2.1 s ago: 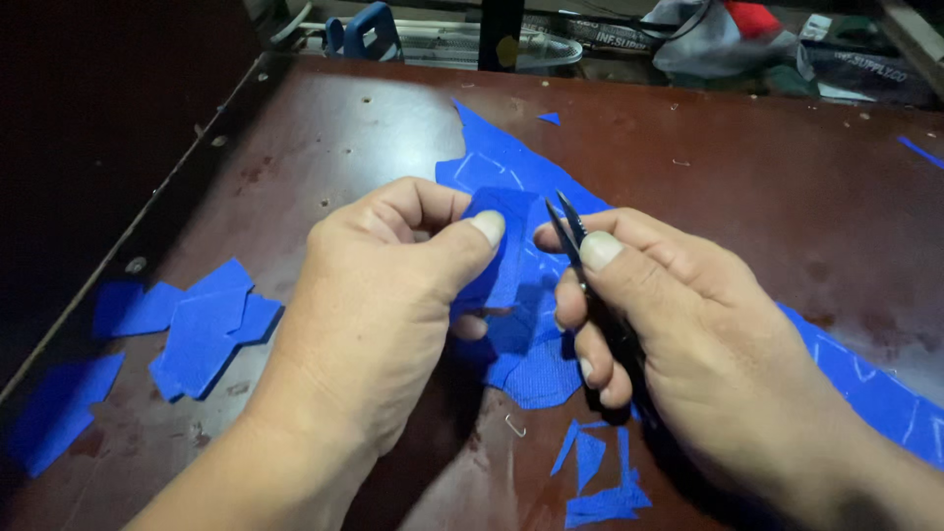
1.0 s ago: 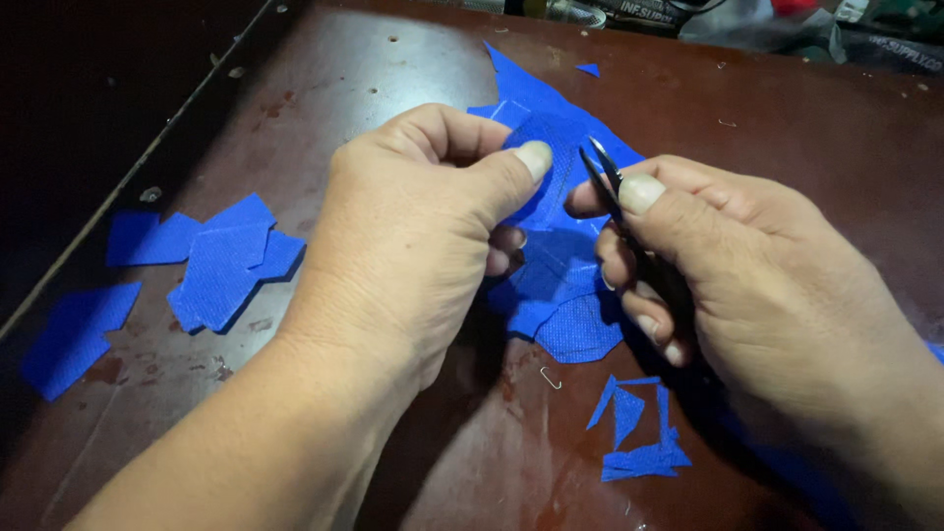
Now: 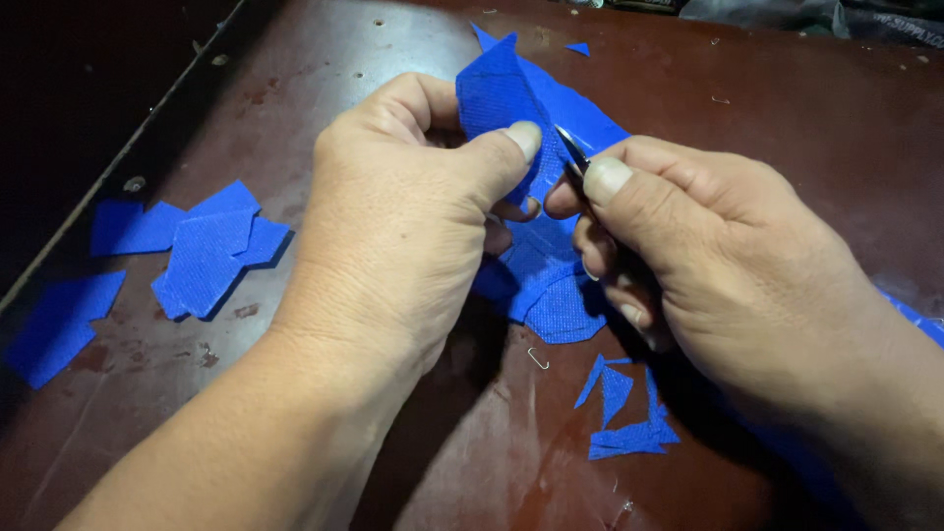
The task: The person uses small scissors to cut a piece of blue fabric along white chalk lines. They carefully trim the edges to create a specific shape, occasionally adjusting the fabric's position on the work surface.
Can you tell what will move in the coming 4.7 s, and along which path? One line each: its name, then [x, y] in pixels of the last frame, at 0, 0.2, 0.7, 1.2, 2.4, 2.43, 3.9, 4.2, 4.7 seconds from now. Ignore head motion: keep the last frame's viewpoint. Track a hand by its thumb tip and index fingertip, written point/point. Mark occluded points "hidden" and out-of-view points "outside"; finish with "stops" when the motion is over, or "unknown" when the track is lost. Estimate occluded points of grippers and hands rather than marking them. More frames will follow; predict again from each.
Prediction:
small black scissors: [602, 209] [599, 205] [600, 202] [596, 206] [602, 201] [602, 201] [610, 191] [613, 190] [641, 188]
small blue fabric piece: [509, 115] [515, 113] [523, 117] [519, 120] [541, 150] [542, 150] [565, 168] [570, 168] [576, 173]
left hand: [531, 132]/[513, 137] [533, 131]/[515, 142] [539, 138]/[522, 142] [539, 140]/[526, 145] [544, 108]/[509, 177] [543, 108]/[509, 176] [571, 135]/[514, 198] [577, 137]/[511, 203] [572, 130]/[496, 194]
right hand: [599, 158]/[555, 218] [597, 159]/[560, 217] [589, 163]/[568, 218] [572, 183]/[579, 228] [588, 158]/[608, 244] [586, 159]/[603, 243] [594, 149]/[602, 224] [597, 147]/[600, 219] [626, 127]/[605, 182]

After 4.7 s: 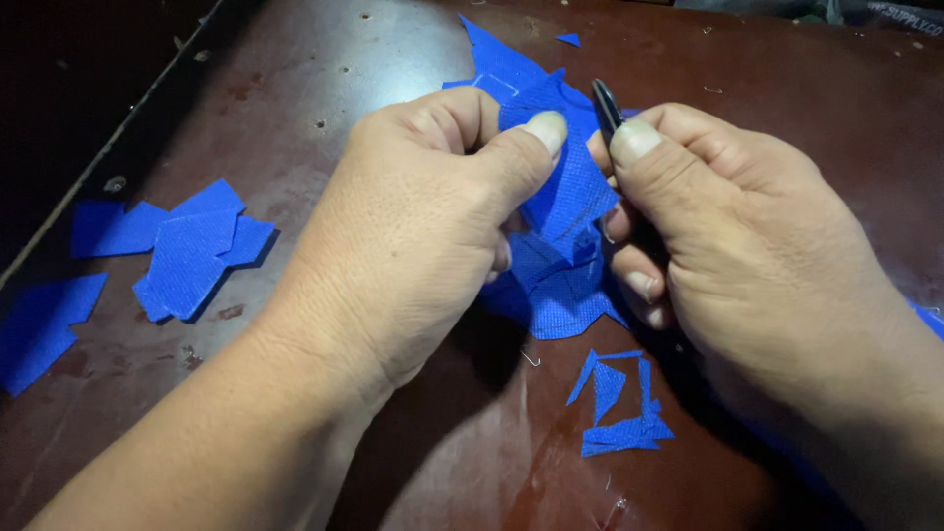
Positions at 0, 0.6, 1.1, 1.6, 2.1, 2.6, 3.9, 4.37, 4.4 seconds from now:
small black scissors: [628, 180] [674, 163] [603, 210] [601, 205] [594, 207] [605, 192] [605, 193] [666, 177] [668, 181]
small blue fabric piece: [561, 165] [566, 198] [512, 139] [510, 137] [519, 143] [547, 152] [558, 166] [551, 168] [549, 170]
left hand: [557, 120]/[479, 188] [561, 213]/[566, 178] [507, 94]/[481, 146] [496, 90]/[474, 152] [513, 101]/[488, 157] [540, 118]/[503, 178] [559, 131]/[519, 188] [508, 195]/[557, 143] [509, 196]/[551, 141]
right hand: [613, 117]/[592, 174] [595, 173]/[610, 134] [599, 147]/[536, 188] [593, 147]/[545, 206] [584, 144]/[539, 209] [592, 134]/[583, 213] [585, 140]/[607, 231] [635, 110]/[605, 144] [616, 128]/[609, 145]

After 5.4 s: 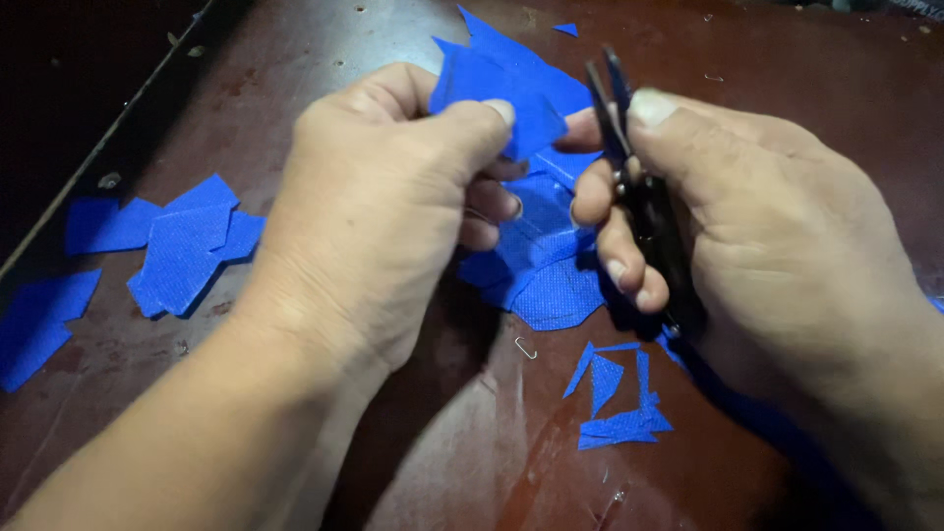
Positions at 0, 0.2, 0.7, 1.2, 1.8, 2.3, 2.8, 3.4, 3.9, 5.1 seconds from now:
small black scissors: [634, 177] [606, 185] [600, 182] [600, 181] [601, 180] [601, 177] [621, 173] [602, 184] [592, 189] [590, 193]
small blue fabric piece: [494, 97] [479, 84] [499, 89] [508, 92] [509, 93] [517, 97] [506, 93] [514, 99] stops
left hand: [501, 128]/[492, 140] [490, 92]/[461, 115] [503, 99]/[479, 126] [512, 101]/[488, 136] [517, 100]/[492, 138] [531, 112]/[506, 141] [514, 121]/[495, 126] [516, 92]/[466, 146] [503, 88]/[496, 113] [509, 93]/[498, 113]
right hand: [633, 95]/[560, 139] [607, 122]/[549, 168] [590, 126]/[552, 184] [587, 129]/[553, 184] [587, 129]/[556, 181] [580, 122]/[583, 195] [614, 110]/[563, 154] [600, 123]/[548, 182] [591, 145]/[548, 201] [578, 164]/[556, 214]

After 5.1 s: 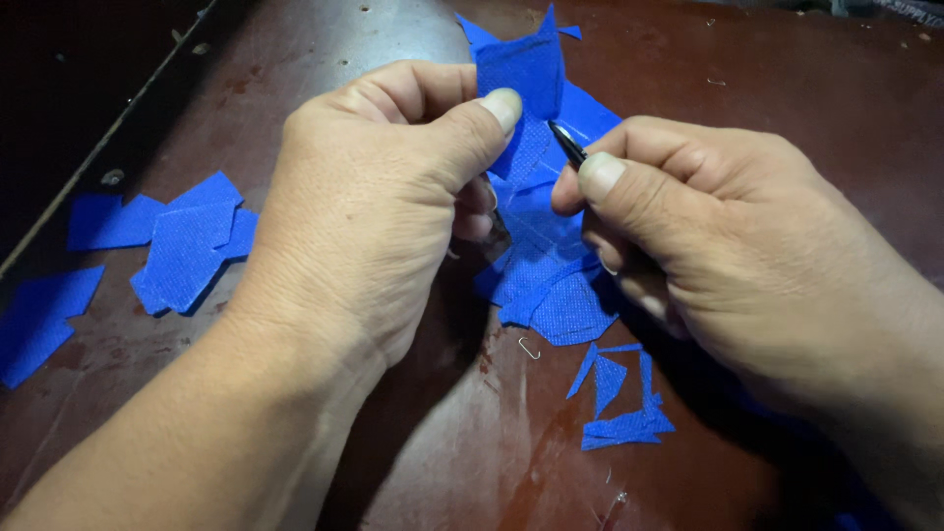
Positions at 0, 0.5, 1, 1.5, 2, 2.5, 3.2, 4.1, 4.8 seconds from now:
small black scissors: [596, 195] [604, 187] [594, 200] [592, 202] [583, 205] [576, 210] [574, 212] [598, 193] [609, 183]
small blue fabric piece: [522, 100] [515, 105] [518, 102] [479, 81] [524, 102] [544, 115] [544, 117] [496, 90] [543, 134]
left hand: [516, 94]/[506, 114] [504, 120]/[496, 109] [491, 86]/[498, 124] [466, 122]/[485, 110] [502, 92]/[486, 129] [509, 90]/[497, 126] [511, 94]/[499, 131] [504, 104]/[492, 107] [532, 129]/[511, 126]
right hand: [583, 166]/[561, 215] [601, 138]/[567, 205] [590, 152]/[547, 221] [587, 157]/[549, 219] [574, 172]/[543, 228] [559, 178]/[532, 237] [561, 187]/[537, 246] [594, 148]/[522, 207] [596, 135]/[598, 219]

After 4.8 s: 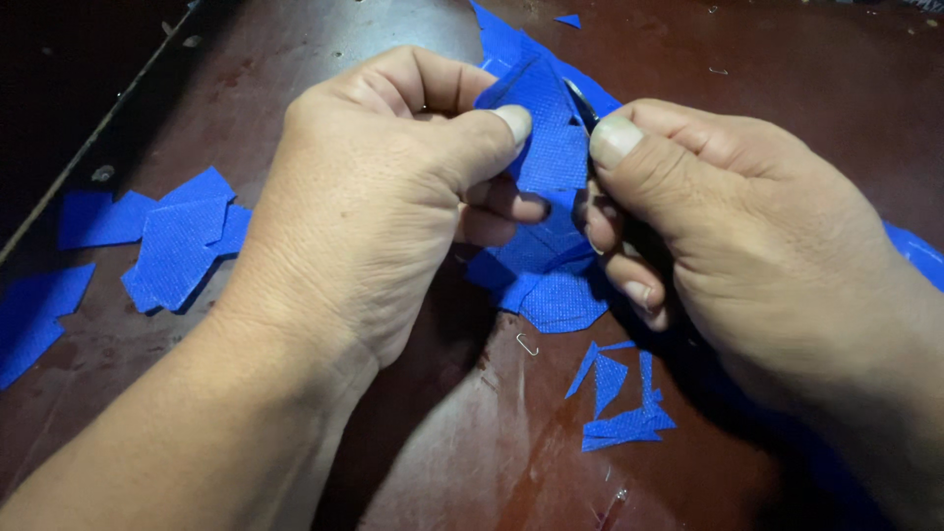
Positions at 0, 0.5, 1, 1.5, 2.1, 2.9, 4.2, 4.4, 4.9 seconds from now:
small blue fabric piece: [540, 124] [550, 134] [551, 135] [551, 137] [553, 136] [562, 147] [522, 114] [520, 112] [532, 124]
left hand: [528, 119]/[507, 116] [537, 124]/[515, 111] [544, 126]/[511, 113] [541, 128]/[514, 118] [547, 134]/[525, 122] [549, 146]/[536, 118] [516, 98]/[501, 114] [509, 81]/[478, 126] [518, 100]/[494, 128]
right hand: [595, 125]/[596, 212] [598, 124]/[594, 202] [593, 121]/[599, 196] [591, 120]/[600, 210] [592, 119]/[607, 223] [599, 117]/[613, 215] [600, 121]/[558, 184] [600, 119]/[561, 189] [591, 133]/[565, 198]

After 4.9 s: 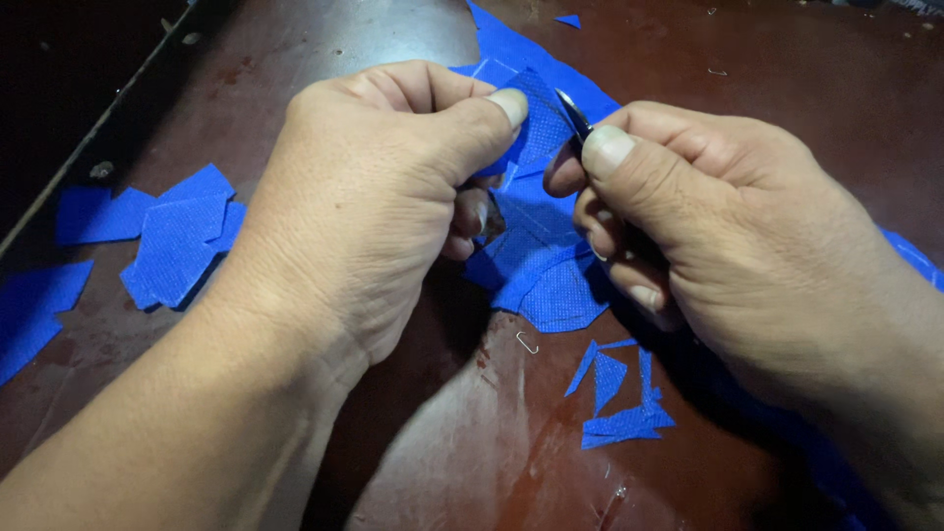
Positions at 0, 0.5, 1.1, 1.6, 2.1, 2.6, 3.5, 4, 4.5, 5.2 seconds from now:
small blue fabric piece: [534, 121] [535, 121] [536, 118] [523, 101] [516, 101] [521, 106] [529, 119] [537, 125] [540, 131] [504, 99]
left hand: [520, 97]/[496, 125] [519, 92]/[499, 125] [522, 103]/[498, 120] [527, 99]/[488, 113] [513, 101]/[481, 105] [521, 101]/[488, 106] [533, 110]/[494, 134] [542, 118]/[503, 142] [553, 128]/[515, 153] [516, 79]/[479, 105]
right hand: [592, 130]/[566, 196] [589, 132]/[564, 191] [599, 124]/[563, 192] [598, 129]/[568, 192] [599, 125]/[561, 188] [597, 131]/[563, 189] [583, 145]/[599, 206] [578, 133]/[595, 215] [581, 138]/[581, 198] [599, 120]/[564, 168]

